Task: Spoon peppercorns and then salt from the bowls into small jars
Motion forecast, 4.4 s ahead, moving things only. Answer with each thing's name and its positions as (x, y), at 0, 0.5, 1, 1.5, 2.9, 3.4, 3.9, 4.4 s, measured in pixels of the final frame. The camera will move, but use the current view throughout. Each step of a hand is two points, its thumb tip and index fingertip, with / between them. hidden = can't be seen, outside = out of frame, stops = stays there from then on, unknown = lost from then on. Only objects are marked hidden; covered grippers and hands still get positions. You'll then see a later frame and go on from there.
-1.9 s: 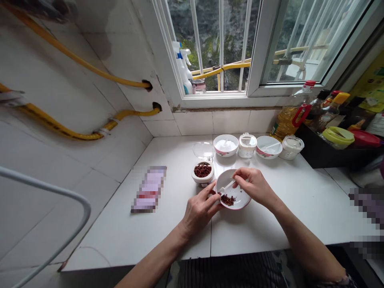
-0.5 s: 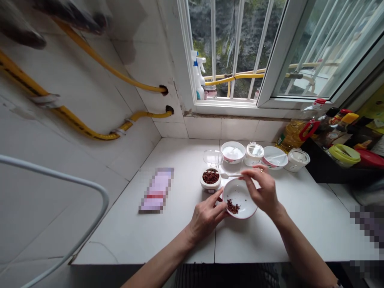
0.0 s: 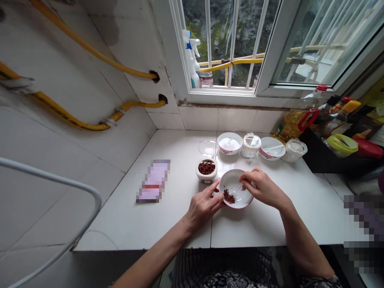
small white plastic spoon: (239, 187) (239, 182) (227, 161) (230, 169) (235, 179) (224, 161) (230, 165) (234, 186)
right hand: (243, 180)/(240, 186) (244, 172)/(245, 176) (238, 159)/(235, 160) (243, 165)/(238, 168) (244, 172)/(242, 173) (236, 161)/(233, 161) (243, 163)/(239, 164) (240, 179)/(236, 184)

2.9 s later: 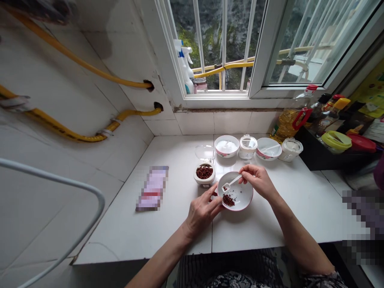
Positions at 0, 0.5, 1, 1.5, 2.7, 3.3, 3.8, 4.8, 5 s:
small white plastic spoon: (233, 182) (221, 164) (227, 168) (232, 188) (225, 167) (221, 166) (237, 182) (238, 191) (233, 194)
right hand: (241, 174)/(239, 175) (232, 163)/(229, 164) (240, 166)/(235, 167) (237, 181)/(234, 187) (234, 164)/(233, 165) (233, 167)/(228, 167) (247, 180)/(244, 180) (244, 190)/(239, 194) (241, 193)/(237, 194)

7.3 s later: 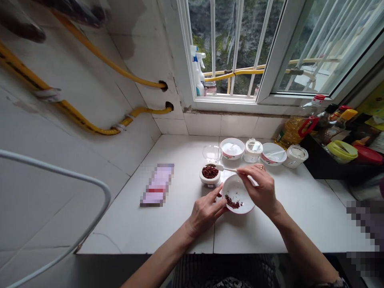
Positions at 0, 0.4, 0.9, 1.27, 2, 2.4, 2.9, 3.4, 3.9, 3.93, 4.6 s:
small white plastic spoon: (228, 169) (251, 198) (245, 198) (243, 194) (243, 195) (234, 174) (226, 166) (250, 198) (243, 196) stops
right hand: (242, 173)/(236, 174) (260, 199)/(255, 201) (253, 199)/(251, 198) (255, 196)/(252, 195) (254, 197)/(252, 196) (245, 175)/(243, 174) (237, 171)/(230, 171) (259, 198)/(254, 201) (253, 196)/(251, 196) stops

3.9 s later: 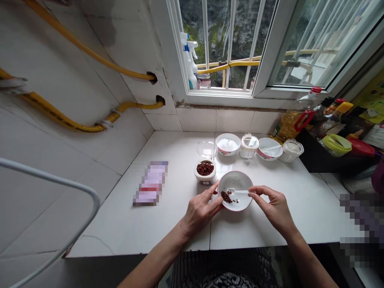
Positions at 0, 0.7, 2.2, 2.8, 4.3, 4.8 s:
small white plastic spoon: (239, 191) (241, 192) (240, 180) (234, 191) (237, 189) (235, 179)
right hand: (250, 192)/(248, 192) (251, 193)/(248, 192) (251, 180)/(248, 180) (244, 191)/(242, 192) (247, 191)/(246, 190) (247, 182)/(246, 180)

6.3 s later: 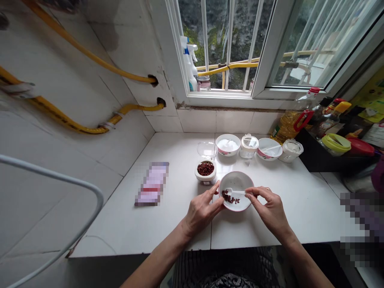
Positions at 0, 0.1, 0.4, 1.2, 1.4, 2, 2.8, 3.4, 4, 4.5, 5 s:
small white plastic spoon: (237, 192) (237, 192) (238, 188) (217, 165) (231, 176) (241, 198) (237, 190) (233, 177) (227, 172) (241, 197) (238, 190)
right hand: (247, 194)/(244, 193) (248, 193)/(245, 193) (249, 189)/(248, 188) (229, 170)/(218, 171) (245, 178)/(239, 178) (247, 196)/(244, 198) (247, 192)/(245, 192) (246, 178)/(244, 178) (242, 177)/(236, 177) (248, 195)/(245, 198) (249, 192)/(248, 191)

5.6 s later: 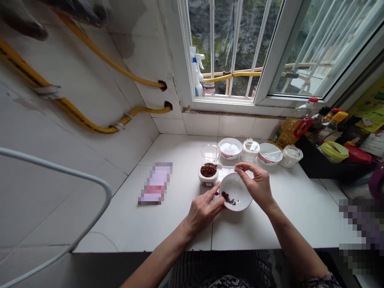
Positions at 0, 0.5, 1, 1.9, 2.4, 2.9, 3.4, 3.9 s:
small white plastic spoon: (227, 166) (227, 167) (243, 198) (239, 189) (221, 167) (234, 183) (236, 198) (240, 192)
right hand: (237, 169)/(234, 168) (240, 172)/(234, 172) (250, 197)/(246, 199) (251, 190)/(250, 189) (229, 171)/(222, 172) (247, 184)/(242, 184) (246, 197)/(242, 197) (249, 194)/(247, 194)

